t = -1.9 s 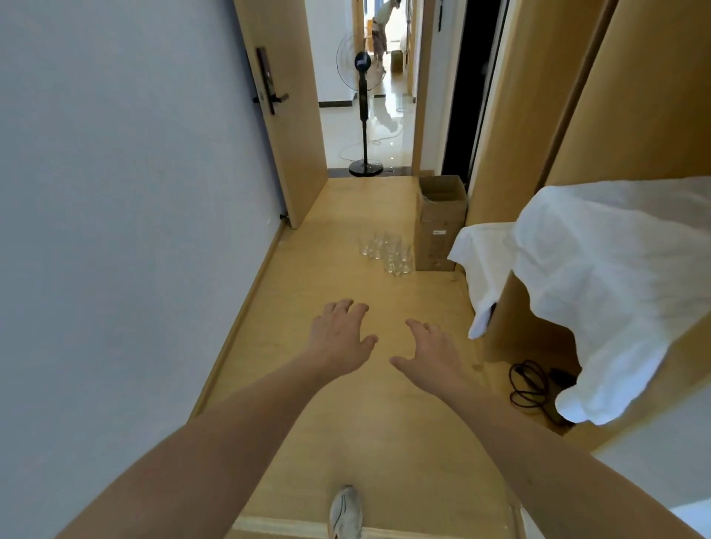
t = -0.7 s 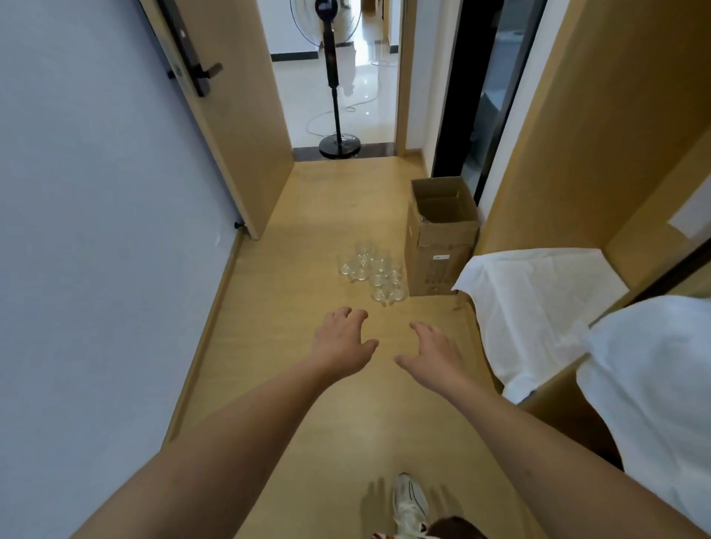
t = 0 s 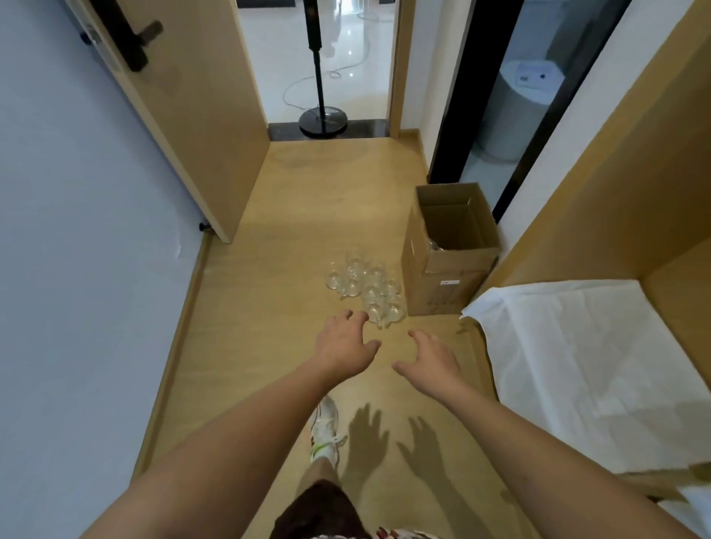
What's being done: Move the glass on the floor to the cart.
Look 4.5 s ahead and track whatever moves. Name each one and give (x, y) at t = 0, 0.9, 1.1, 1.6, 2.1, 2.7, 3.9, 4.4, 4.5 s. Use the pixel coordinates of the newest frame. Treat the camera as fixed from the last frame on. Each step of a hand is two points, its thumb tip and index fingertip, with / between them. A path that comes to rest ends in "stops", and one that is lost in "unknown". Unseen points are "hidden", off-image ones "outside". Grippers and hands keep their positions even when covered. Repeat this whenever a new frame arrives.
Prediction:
clear glass mug: (377, 312) (377, 312) (377, 312) (377, 312) (375, 310) (347, 276) outside hidden hidden
clear glass mug: (396, 310) (396, 310) (396, 310) (396, 310) (398, 308) (391, 268) (8, 5) outside hidden
left hand: (378, 338)/(365, 315) (359, 282)/(350, 284) (377, 295)/(367, 297) (379, 316)/(378, 321) (385, 316)/(387, 316) (357, 265)/(359, 267) outside unknown
right hand: (389, 360)/(410, 330) (381, 302)/(397, 301) (388, 305)/(400, 304) (381, 320)/(385, 327) (384, 318)/(382, 319) (384, 267)/(386, 271) outside/(63, 3) outside unknown

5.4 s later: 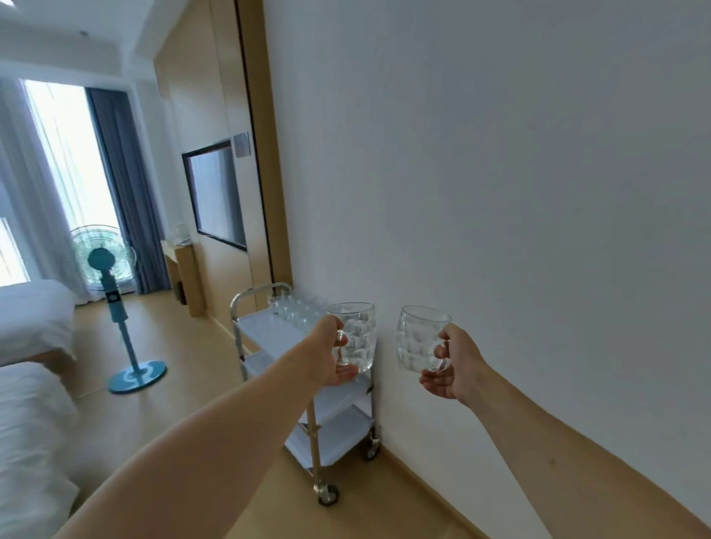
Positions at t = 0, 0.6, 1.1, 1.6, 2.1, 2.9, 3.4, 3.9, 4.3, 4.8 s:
clear glass mug: (352, 336) (286, 318) (249, 321) (220, 314) (213, 311) (227, 293) (239, 291) (255, 296) stops
clear glass mug: (422, 338) (332, 310) (291, 312) (255, 308) (243, 306) (248, 294) (251, 292) (259, 296) stops
left hand: (348, 331)/(352, 344) (280, 314)/(287, 323) (244, 319)/(250, 326) (219, 312)/(224, 319) (214, 310)/(217, 317) (229, 295)/(229, 300) (243, 301)/(242, 304) (252, 311)/(255, 313) (255, 313)/(255, 317) (258, 310)/(257, 315)
right hand: (434, 337)/(437, 354) (339, 308)/(341, 318) (297, 313)/(299, 321) (264, 311)/(265, 316) (252, 310)/(251, 313) (255, 301)/(254, 303) (258, 308)/(255, 308) (262, 316)/(260, 316) (266, 319)/(262, 318) (267, 316)/(265, 319)

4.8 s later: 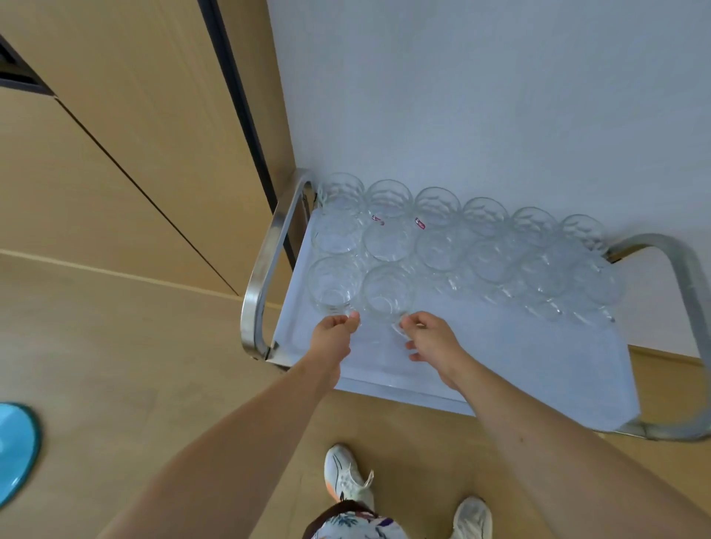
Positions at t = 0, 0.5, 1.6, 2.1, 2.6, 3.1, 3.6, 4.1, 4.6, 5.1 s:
clear glass mug: (336, 282) (355, 296) hidden hidden hidden hidden hidden hidden hidden hidden
clear glass mug: (388, 291) (405, 294) hidden hidden hidden hidden hidden hidden hidden hidden
left hand: (357, 312)/(355, 322) (448, 331)/(425, 312) outside outside outside outside outside outside outside outside
right hand: (403, 318)/(401, 326) (497, 336)/(503, 313) outside outside outside outside outside outside outside outside

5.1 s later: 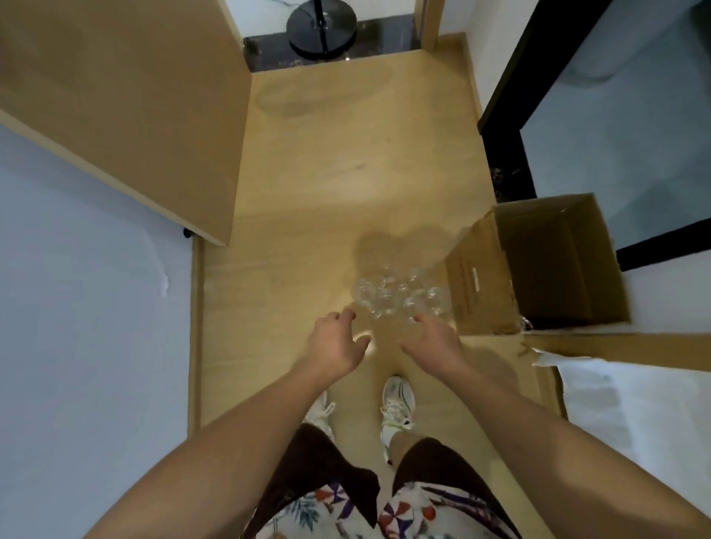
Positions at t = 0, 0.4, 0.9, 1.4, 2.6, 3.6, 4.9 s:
clear glass mug: (364, 292) (364, 292) (364, 292) (361, 292) (236, 44) outside hidden
clear glass mug: (384, 301) (384, 301) (384, 301) (389, 304) (339, 60) outside hidden
left hand: (368, 334)/(350, 313) (365, 309)/(354, 303) (374, 308)/(373, 309) (370, 305)/(370, 306) (211, 34)/(221, 58) unknown
right hand: (400, 342)/(413, 317) (379, 323)/(394, 317) (373, 310)/(375, 313) (373, 311)/(371, 311) (342, 49)/(334, 66) outside unknown

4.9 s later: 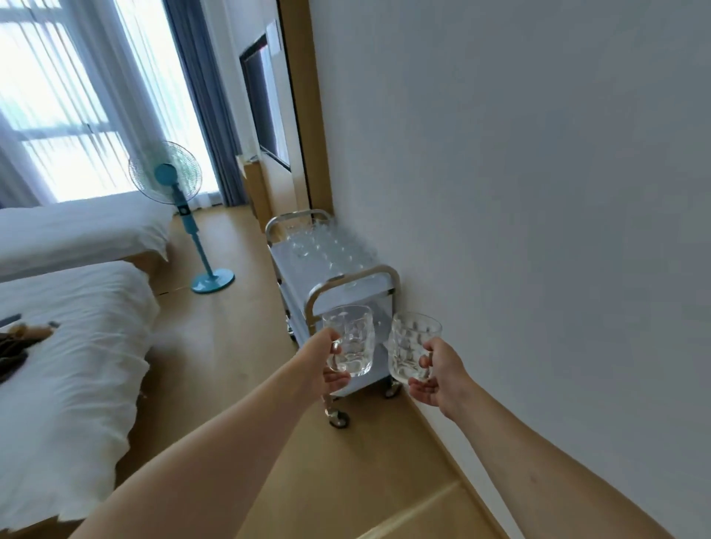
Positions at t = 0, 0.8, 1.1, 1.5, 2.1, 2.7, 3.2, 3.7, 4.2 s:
clear glass mug: (350, 340) (223, 284) (216, 275) (229, 258) (264, 241) (289, 242) (299, 242) (300, 239) (291, 230)
clear glass mug: (413, 347) (261, 287) (251, 275) (265, 259) (288, 249) (298, 245) (302, 244) (303, 244) (302, 237)
left hand: (340, 340)/(343, 354) (222, 285)/(225, 294) (216, 275)/(217, 284) (229, 257)/(230, 266) (265, 246)/(264, 250) (282, 259)/(288, 258) (295, 260)/(295, 263) (300, 257)/(298, 261) (298, 246)/(303, 243)
right hand: (423, 347)/(422, 364) (271, 286)/(268, 298) (260, 277)/(256, 285) (272, 260)/(269, 266) (293, 257)/(291, 259) (300, 265)/(295, 265) (303, 266)/(299, 266) (305, 264)/(301, 266) (303, 252)/(317, 257)

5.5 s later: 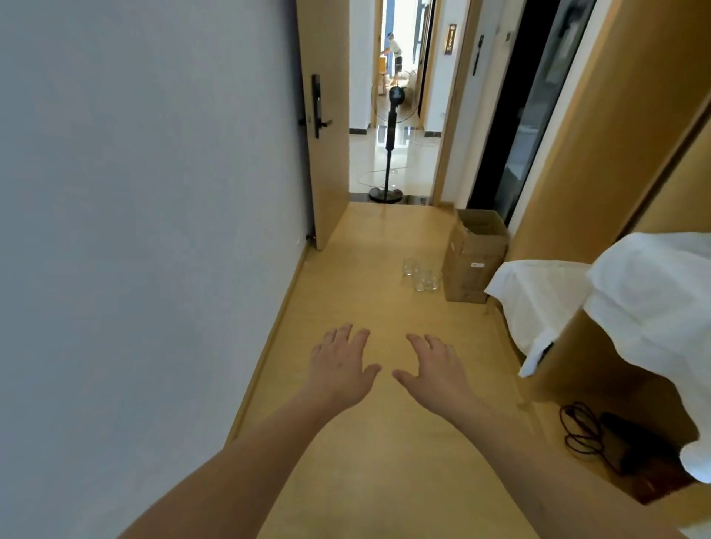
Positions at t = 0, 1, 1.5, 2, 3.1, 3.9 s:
left hand: (378, 360)/(363, 327) (411, 243)/(401, 230) (434, 231)/(426, 223) (426, 211)/(420, 210) (433, 223)/(425, 227) (430, 280)/(430, 285)
right hand: (392, 368)/(409, 332) (419, 254)/(432, 242) (441, 241)/(453, 235) (433, 224)/(445, 222) (441, 226)/(446, 230) (430, 281)/(434, 287)

